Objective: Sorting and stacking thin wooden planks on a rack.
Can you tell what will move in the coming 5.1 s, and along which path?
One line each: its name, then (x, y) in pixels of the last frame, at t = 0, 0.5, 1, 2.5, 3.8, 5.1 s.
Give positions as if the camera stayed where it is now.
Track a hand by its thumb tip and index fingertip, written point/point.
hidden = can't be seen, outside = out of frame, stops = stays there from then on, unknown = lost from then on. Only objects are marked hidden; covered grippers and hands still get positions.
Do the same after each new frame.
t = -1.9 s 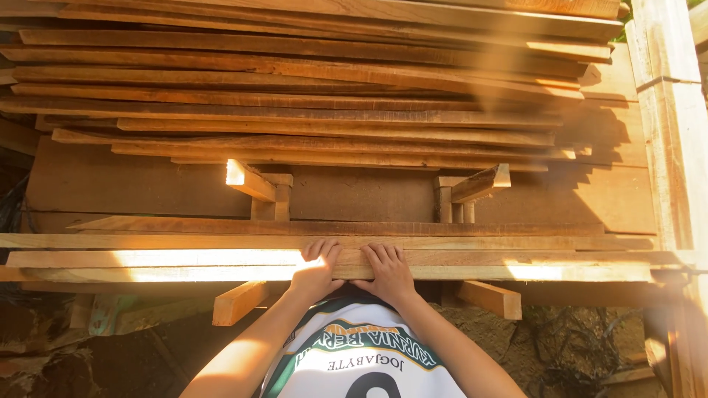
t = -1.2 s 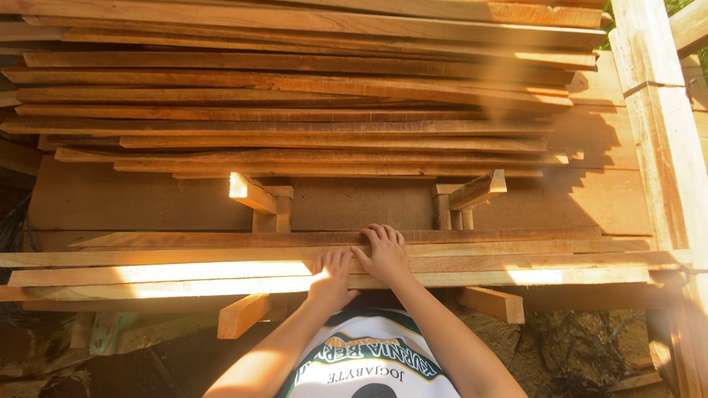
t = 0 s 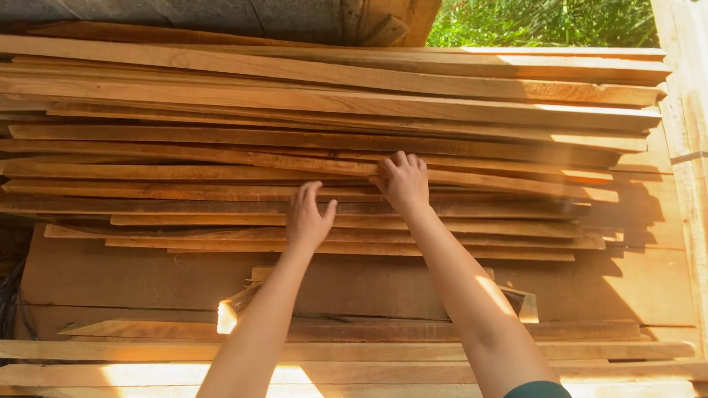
thin orange-brown wooden plank: (325, 165) (354, 190) (359, 313) (352, 324) stops
left hand: (332, 201)/(321, 184) (314, 201)/(301, 189) (366, 347)/(338, 334) (346, 346)/(336, 318) stops
right hand: (374, 181)/(385, 166) (439, 209)/(451, 194) (393, 329)/(425, 346) (370, 344)/(373, 325) (375, 348)/(375, 325) (364, 339)/(368, 320)

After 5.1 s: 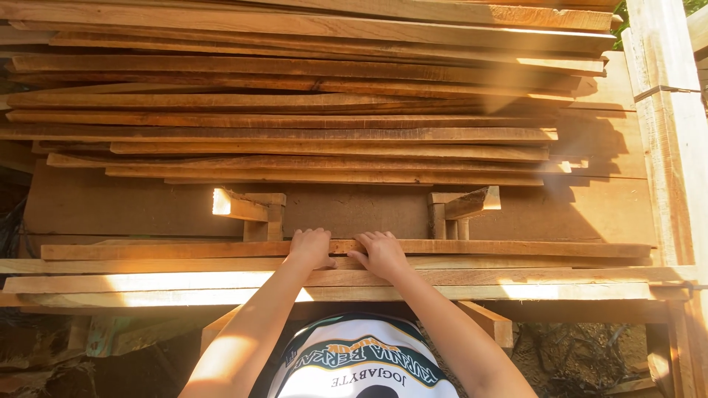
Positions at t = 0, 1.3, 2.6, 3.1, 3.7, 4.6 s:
thin orange-brown wooden plank: (344, 248) (342, 245) (340, 247) (342, 246) (343, 246) (344, 265)
left hand: (334, 267)/(325, 242) (334, 266)/(328, 241) (335, 267)/(329, 242) (336, 267)/(330, 243) (337, 267)/(330, 242) (336, 287)/(336, 260)
right hand: (351, 254)/(355, 239) (352, 253)/(362, 241) (353, 254)/(363, 242) (352, 254)/(359, 240) (354, 255)/(361, 240) (349, 276)/(355, 256)

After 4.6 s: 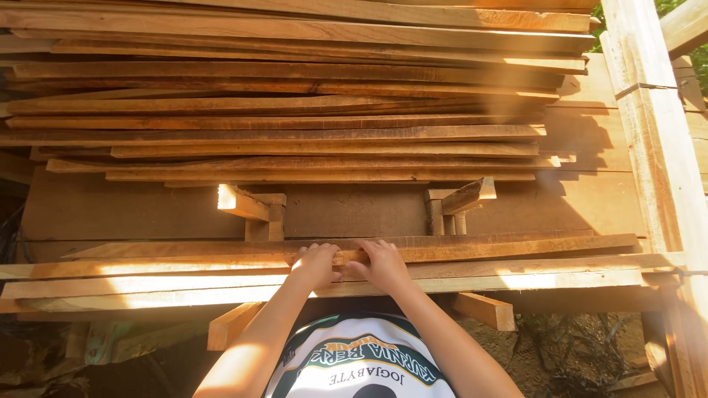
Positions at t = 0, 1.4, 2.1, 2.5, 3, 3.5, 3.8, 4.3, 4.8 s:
thin orange-brown wooden plank: (345, 255) (349, 244) (348, 239) (348, 244) (348, 241) (347, 237) (344, 239) stops
left hand: (338, 278)/(337, 252) (340, 253)/(336, 236) (341, 251)/(338, 234) (343, 264)/(338, 238) (344, 263)/(336, 242) (339, 256)/(336, 235) (337, 259)/(333, 220) (340, 260)/(335, 237) (341, 260)/(334, 235)
right hand: (351, 264)/(356, 245) (352, 253)/(361, 239) (350, 246)/(352, 231) (351, 250)/(356, 238) (353, 251)/(359, 235) (345, 247)/(350, 229) (341, 248)/(348, 232) (343, 252)/(347, 236) (341, 220)/(360, 237)

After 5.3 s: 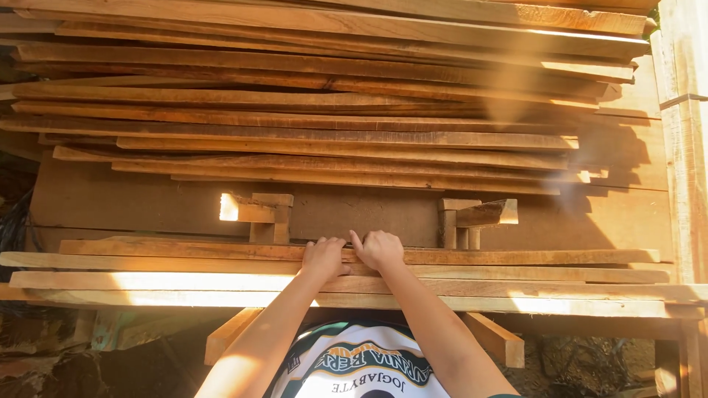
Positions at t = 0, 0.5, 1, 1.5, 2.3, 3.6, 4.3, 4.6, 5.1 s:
long pale wooden plank: (334, 19) (334, 19) (334, 19) (334, 19) (334, 19) outside (386, 130) (372, 239) (360, 288)
left hand: (351, 268)/(344, 239) (349, 272)/(340, 241) (356, 268)/(343, 245) (356, 245)/(333, 260) (349, 245)/(340, 245) (283, 28)/outside (325, 152)/(308, 143) (359, 245)/(348, 232) (355, 272)/(353, 266)
right hand: (349, 236)/(369, 251) (349, 240)/(370, 255) (354, 238)/(375, 252) (361, 245)/(382, 261) (358, 252)/(374, 245) (393, 48)/(406, 1) (453, 155)/(469, 122) (371, 237)/(387, 222) (373, 292)/(376, 269)

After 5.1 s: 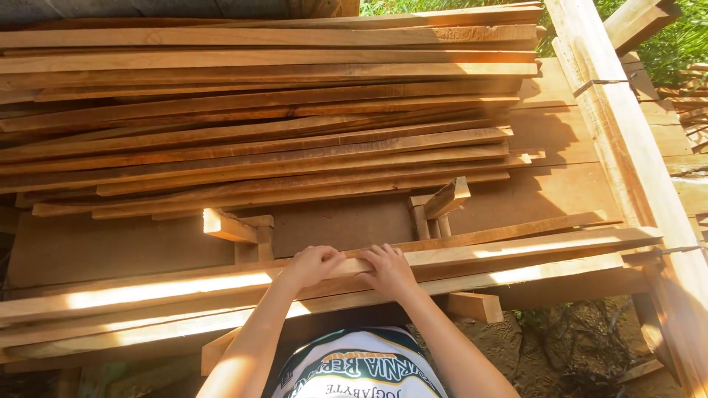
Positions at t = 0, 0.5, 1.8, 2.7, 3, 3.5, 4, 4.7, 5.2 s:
left hand: (340, 263)/(338, 261) (334, 259)/(333, 250) (334, 270)/(327, 257) (339, 276)/(331, 261) (341, 282)/(331, 265) (338, 280)/(329, 263) (340, 290)/(330, 270) stops

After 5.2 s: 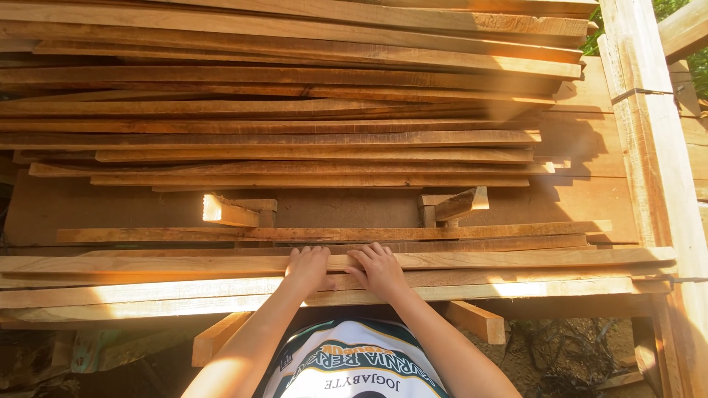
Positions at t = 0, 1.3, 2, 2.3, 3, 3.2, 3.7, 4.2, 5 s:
left hand: (336, 286)/(325, 257) (340, 303)/(330, 252) (344, 306)/(332, 252) (343, 306)/(332, 253) (350, 287)/(331, 247) (331, 254)/(315, 228) (323, 233)/(312, 225) (324, 235)/(315, 239) (326, 234)/(319, 244)
right hand: (347, 269)/(349, 254) (346, 267)/(348, 252) (351, 248)/(354, 246) (349, 231)/(358, 223) (350, 237)/(361, 234) (350, 239)/(360, 236) (351, 238)/(359, 237) (351, 241)/(361, 239) (344, 227)/(363, 242)

